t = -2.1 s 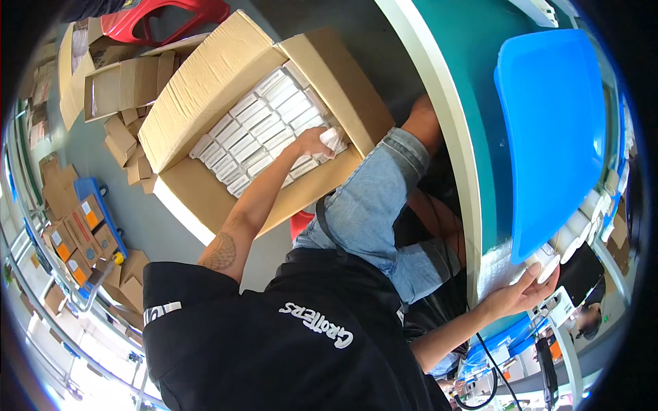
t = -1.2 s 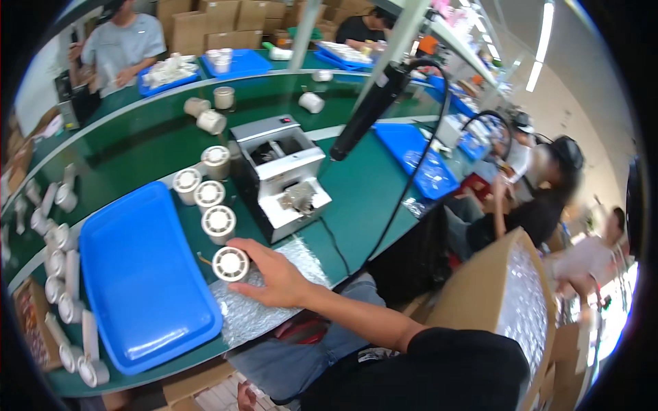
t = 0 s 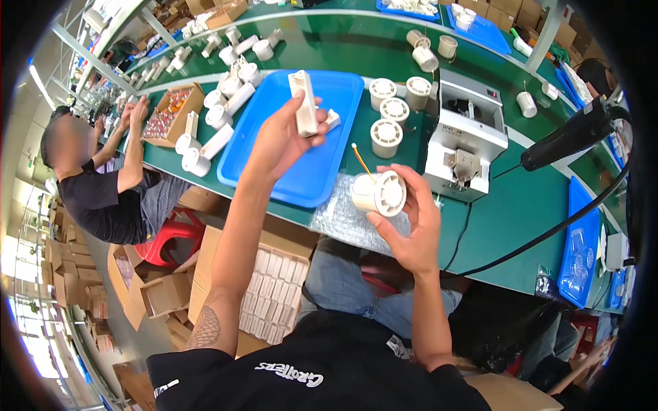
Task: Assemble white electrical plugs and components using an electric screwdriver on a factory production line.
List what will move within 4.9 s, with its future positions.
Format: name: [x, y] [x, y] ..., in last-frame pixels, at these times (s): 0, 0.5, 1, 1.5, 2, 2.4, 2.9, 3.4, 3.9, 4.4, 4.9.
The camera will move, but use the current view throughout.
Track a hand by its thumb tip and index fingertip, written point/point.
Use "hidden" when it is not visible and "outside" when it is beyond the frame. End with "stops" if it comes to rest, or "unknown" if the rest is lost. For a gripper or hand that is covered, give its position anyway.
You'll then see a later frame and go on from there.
white round fan head: [378, 193] [368, 188] [384, 192] [389, 201] [380, 204] [384, 202] [394, 212] [390, 205] stops
white plastic fan handle: [303, 103] [339, 133] [367, 140] [407, 184] [399, 191] [398, 182] [420, 190] [421, 183] [413, 181] stops
left hand: [299, 94]/[321, 103] [327, 115]/[350, 120] [384, 157]/[375, 137] [403, 213]/[404, 177] [388, 224]/[385, 180] [391, 221]/[388, 182] [406, 222]/[398, 187] [403, 218]/[398, 179] [396, 216]/[392, 181] stops
right hand: [370, 215]/[393, 167] [363, 209]/[381, 161] [370, 204]/[397, 180] [398, 198]/[405, 164] [394, 202]/[402, 171] [392, 200]/[395, 170] [417, 208]/[421, 196] [415, 199]/[417, 183] [410, 214]/[408, 195] [407, 196]/[429, 188] [413, 235]/[414, 227]

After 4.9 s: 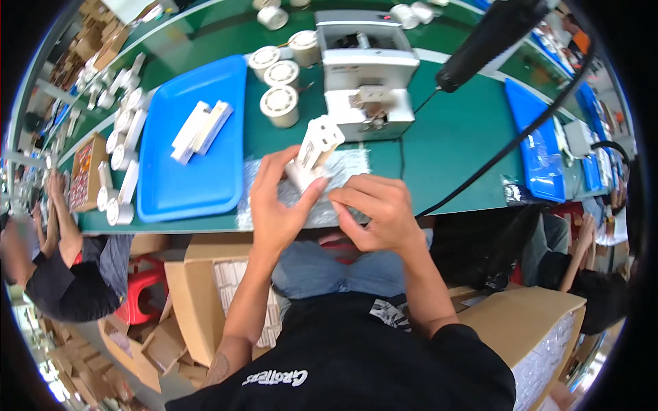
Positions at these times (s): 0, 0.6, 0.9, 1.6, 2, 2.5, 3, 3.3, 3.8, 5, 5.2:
white round fan head: [306, 175] [342, 166] [332, 164] [333, 164] [330, 165] [329, 165] [339, 165] stops
white plastic fan handle: [319, 143] [346, 138] [335, 136] [344, 131] [342, 132] [338, 134] [345, 134] [351, 131] stops
black electric screwdriver: [488, 43] [521, 69] [485, 49] [472, 75] [423, 66] [470, 67] [432, 47] [472, 74] [420, 68] [452, 63] [443, 59]
left hand: [322, 185]/[303, 152] [347, 185]/[335, 143] [341, 182]/[326, 140] [346, 178]/[330, 137] [345, 181]/[327, 137] [339, 181]/[325, 140] [346, 182]/[334, 137] stops
right hand: [345, 197]/[342, 188] [530, 80]/[491, 34] unknown

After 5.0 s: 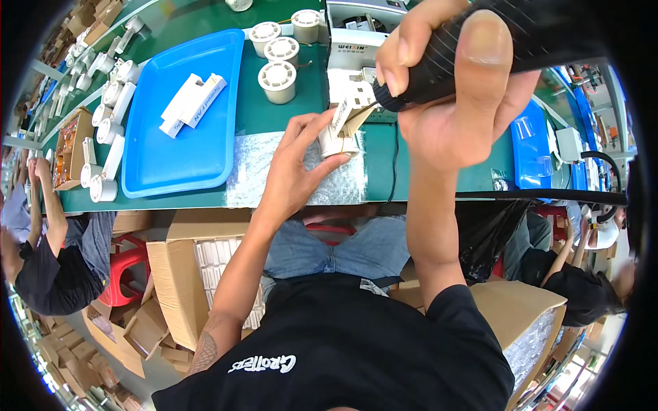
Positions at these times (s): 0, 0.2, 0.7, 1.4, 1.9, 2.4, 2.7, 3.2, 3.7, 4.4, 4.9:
white round fan head: [338, 142] [335, 142] [264, 130] [170, 27] stops
white round fan head: [239, 4] [239, 4] [239, 4] outside [195, 39] [112, 196] [216, 175] [285, 166] [286, 174] [292, 170] [329, 160]
white plastic fan handle: [352, 109] [349, 108] [277, 72] [206, 29] [172, 13] stops
white plastic fan handle: [204, 101] [204, 101] [204, 101] [204, 101] [204, 101] [204, 101] [205, 102] [374, 133] [341, 138] [344, 170] [326, 142]
black electric screwdriver: [473, 53] [467, 48] [570, 168] [523, 99] [508, 38] stops
left hand: [344, 160]/[335, 112] [343, 160]/[333, 111] [271, 140]/[254, 90] [225, 3]/outside [257, 50]/[239, 43] [248, 194]/[233, 148] [300, 174]/[302, 151] [306, 154]/[311, 137] [308, 169]/[307, 150] [320, 193]/[319, 145] [325, 186]/[311, 144]
right hand: [507, 16]/outside [490, 47]/outside [593, 198]/[583, 107] [507, 121]/[511, 97] [278, 143]/[294, 53] [211, 98]/[205, 89] [221, 87]/[209, 82] [338, 134]/[361, 101] [312, 144]/[331, 123] [331, 180]/[333, 147] [412, 137]/[434, 102]

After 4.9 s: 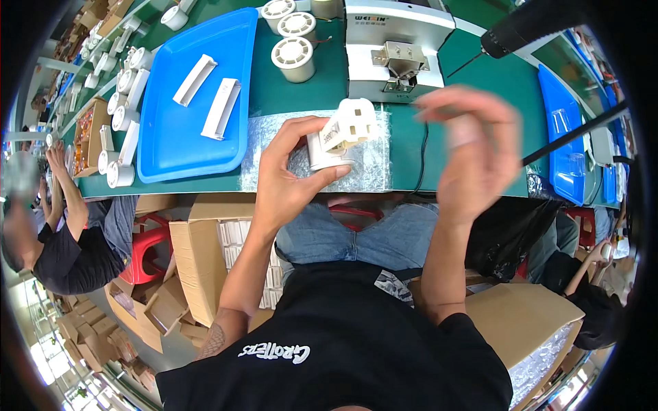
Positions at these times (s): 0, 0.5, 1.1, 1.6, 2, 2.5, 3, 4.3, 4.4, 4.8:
white round fan head: [328, 152] [349, 148] [357, 133] [360, 126] [362, 126] [357, 128] stops
white plastic fan handle: [347, 125] [355, 130] [359, 103] [374, 96] [380, 92] [355, 93] [363, 93] [374, 93] stops
black electric screwdriver: [535, 23] [554, 60] [496, 13] [516, 56] [500, 37] [578, 65] [524, 19] hidden outside [556, 51]
left hand: [346, 173]/[330, 127] [360, 164]/[350, 117] [368, 151]/[353, 106] [373, 145]/[353, 101] [373, 145]/[358, 97] [370, 148]/[352, 101] [367, 147]/[350, 98] [368, 145]/[353, 95] [367, 145]/[352, 96] [365, 142]/[347, 91]
right hand: [439, 123]/[465, 84] [561, 60]/[537, 37] unknown

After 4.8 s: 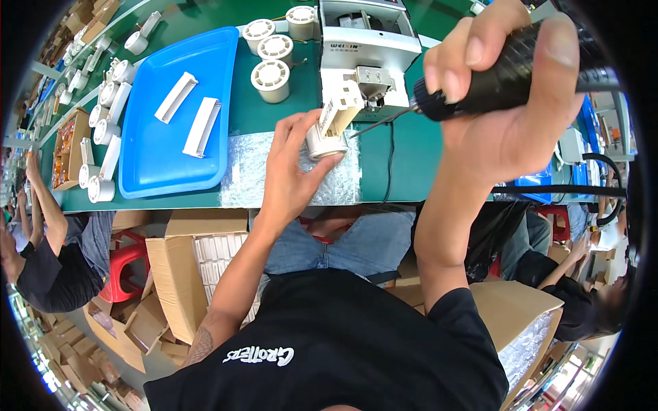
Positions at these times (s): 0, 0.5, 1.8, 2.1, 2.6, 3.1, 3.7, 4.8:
white round fan head: [326, 143] [324, 143] [325, 144] [315, 144] [312, 150] [301, 152] [286, 141] hidden
white plastic fan handle: [340, 109] [339, 107] [336, 107] [332, 96] [372, 99] [344, 97] [276, 76] hidden
black electric screwdriver: [509, 72] [463, 49] [477, 36] [559, 154] [512, 62] stops
left hand: [334, 159]/[318, 112] [333, 159]/[317, 112] [334, 157]/[322, 111] [333, 157]/[313, 108] [339, 167]/[325, 104] [324, 173]/[308, 111] [285, 146]/[277, 98] [92, 108]/[85, 108]

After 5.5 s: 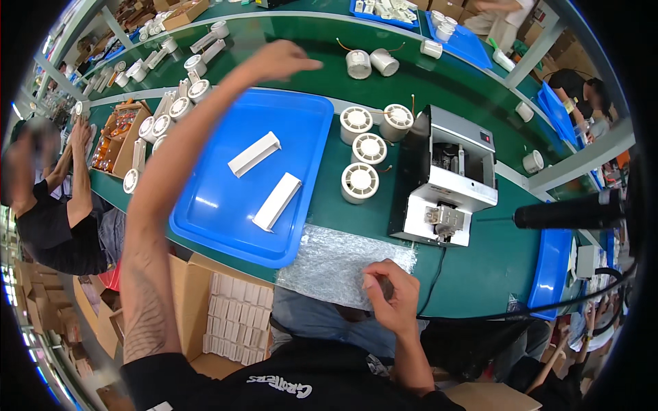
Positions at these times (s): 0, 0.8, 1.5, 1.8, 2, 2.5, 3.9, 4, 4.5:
white round fan head: [358, 64] [375, 228] [320, 252] [337, 242] [346, 243] [345, 242] [347, 237] [346, 238] [356, 231]
white plastic fan handle: [277, 201] [277, 201] [240, 196] [434, 277] [441, 286] [418, 278] [393, 275] [392, 274] [395, 229]
left hand: [303, 66]/[289, 61] [355, 253]/[365, 230] [333, 269]/[337, 265] [356, 256]/[357, 246] [367, 255]/[370, 245] [363, 258]/[369, 251] [363, 282]/[368, 242] [367, 279]/[369, 240] [374, 270]/[367, 231]
right hand: [363, 279]/[365, 272] [370, 278]/[389, 216] [266, 203]/[254, 180] [421, 278]/[448, 259] [441, 283]/[467, 263] [412, 276]/[422, 261] [389, 274]/[391, 263] [387, 273]/[391, 261] [402, 270]/[394, 248]

